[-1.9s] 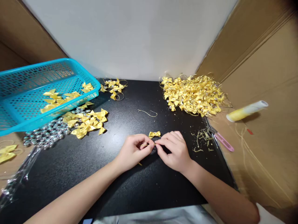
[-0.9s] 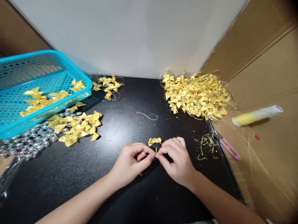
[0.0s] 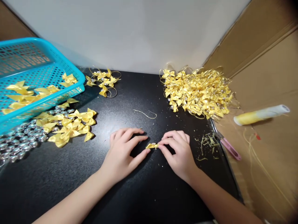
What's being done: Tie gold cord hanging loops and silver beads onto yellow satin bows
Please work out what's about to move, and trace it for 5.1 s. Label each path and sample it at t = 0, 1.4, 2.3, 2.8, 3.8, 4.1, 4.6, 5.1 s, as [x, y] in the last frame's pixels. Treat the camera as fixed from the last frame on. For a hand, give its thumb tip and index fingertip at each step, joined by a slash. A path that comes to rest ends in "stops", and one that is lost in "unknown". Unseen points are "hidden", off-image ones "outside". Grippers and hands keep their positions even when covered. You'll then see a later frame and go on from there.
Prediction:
yellow satin bow: [153, 146] [146, 145] [151, 152] [151, 146] [155, 147] [156, 148] [153, 147] [151, 145]
left hand: [146, 148]/[147, 140] [144, 145]/[142, 141] [153, 150]/[150, 151] [146, 144]/[147, 144] [152, 151]/[152, 149] [153, 153]/[154, 154] [150, 150]/[150, 151] [151, 148]/[147, 148]
right hand: [159, 144]/[159, 147] [158, 148]/[156, 148] [157, 152]/[155, 156] [190, 133]/[186, 142] [160, 153]/[160, 155] [158, 148]/[159, 153] [160, 150]/[161, 158] [186, 127]/[187, 132]

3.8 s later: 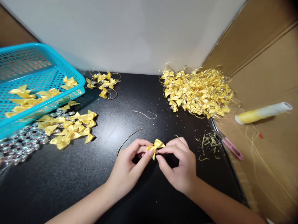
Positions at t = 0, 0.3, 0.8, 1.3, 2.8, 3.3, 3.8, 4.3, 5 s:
yellow satin bow: [155, 147] [156, 149] [154, 147] [151, 146] [156, 156] [153, 159] stops
thin kinked gold cord: [147, 116] [147, 116] [147, 116] [147, 116] [147, 116] [147, 116] [140, 113] [138, 112] [142, 117]
left hand: [152, 152]/[153, 150] [154, 154]/[154, 154] [151, 151]/[151, 152] [151, 149]/[147, 149] [154, 154]/[151, 155] [135, 138]/[133, 133] [135, 137]/[133, 134] [133, 135]/[132, 138] [148, 116]/[151, 123]
right hand: [160, 153]/[160, 156] [158, 149]/[160, 154] [160, 151]/[161, 159] [186, 127]/[187, 132] [152, 157]/[155, 161] [156, 144]/[152, 140] [145, 116]/[147, 114] [138, 115]/[141, 114] [141, 107]/[142, 112]

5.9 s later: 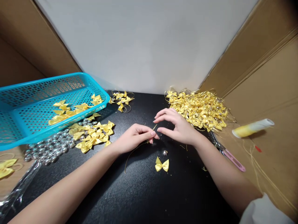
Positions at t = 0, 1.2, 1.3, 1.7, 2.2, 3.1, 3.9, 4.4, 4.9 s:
thin kinked gold cord: [154, 128] [153, 128] [152, 128] [152, 129] [152, 127] [148, 132] [152, 130] [154, 132] [153, 130]
left hand: [156, 134]/[155, 143] [152, 131]/[151, 138] [152, 130]/[151, 137] [152, 130]/[151, 137] [150, 127]/[150, 133] [149, 125]/[140, 137] [146, 131]/[142, 134] [154, 133]/[154, 138] [152, 130]/[154, 133]
right hand: [158, 128]/[155, 126] [153, 134]/[155, 132] [153, 133]/[155, 133] [153, 132]/[156, 135] [152, 133]/[153, 130] [149, 133]/[146, 137] [160, 129]/[161, 133] [155, 130]/[156, 133] [155, 131]/[156, 135]

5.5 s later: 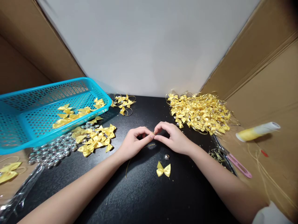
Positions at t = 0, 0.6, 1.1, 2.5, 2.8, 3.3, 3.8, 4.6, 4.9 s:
left hand: [155, 136]/[154, 140] [153, 135]/[152, 141] [151, 136]/[149, 141] [153, 133]/[153, 140] [156, 137]/[154, 144] [150, 135]/[149, 141] [150, 136]/[150, 142] [148, 133]/[150, 137] [149, 133]/[150, 139]

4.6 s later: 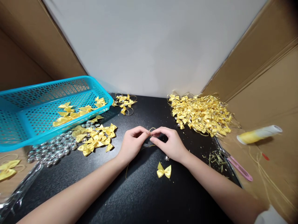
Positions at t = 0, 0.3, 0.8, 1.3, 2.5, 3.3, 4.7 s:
thin kinked gold cord: [152, 129] [153, 130] [153, 132] [152, 134] [154, 131] [156, 133] [146, 138]
left hand: [149, 133]/[151, 137] [150, 133]/[151, 139] [150, 134]/[150, 140] [149, 136]/[150, 142] [146, 131]/[148, 138] [151, 131]/[150, 137] [146, 140]/[143, 150]
right hand: [152, 137]/[151, 136] [156, 135]/[154, 136] [152, 137]/[155, 139] [156, 133]/[158, 136] [162, 131]/[163, 130] [178, 126]/[176, 125] [147, 140]/[146, 144]

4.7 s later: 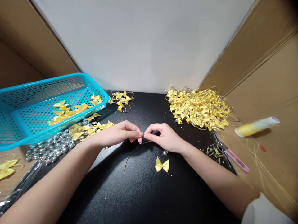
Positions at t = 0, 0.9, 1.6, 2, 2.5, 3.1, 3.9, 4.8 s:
thin kinked gold cord: [143, 134] [142, 135] [147, 135] [151, 131] [151, 128] [149, 129] [149, 126] [160, 132]
left hand: [143, 136]/[140, 146] [142, 134]/[139, 145] [140, 140]/[135, 141] [151, 133]/[151, 136] [149, 127]/[152, 129] [150, 131]/[149, 135] [148, 129]/[148, 133] [151, 131]/[148, 139]
right hand: [144, 136]/[143, 140] [144, 137]/[142, 143] [156, 133]/[157, 137] [153, 131]/[154, 135] [151, 130]/[153, 135] [149, 131]/[152, 131] [148, 131]/[152, 132] [164, 124]/[164, 123]

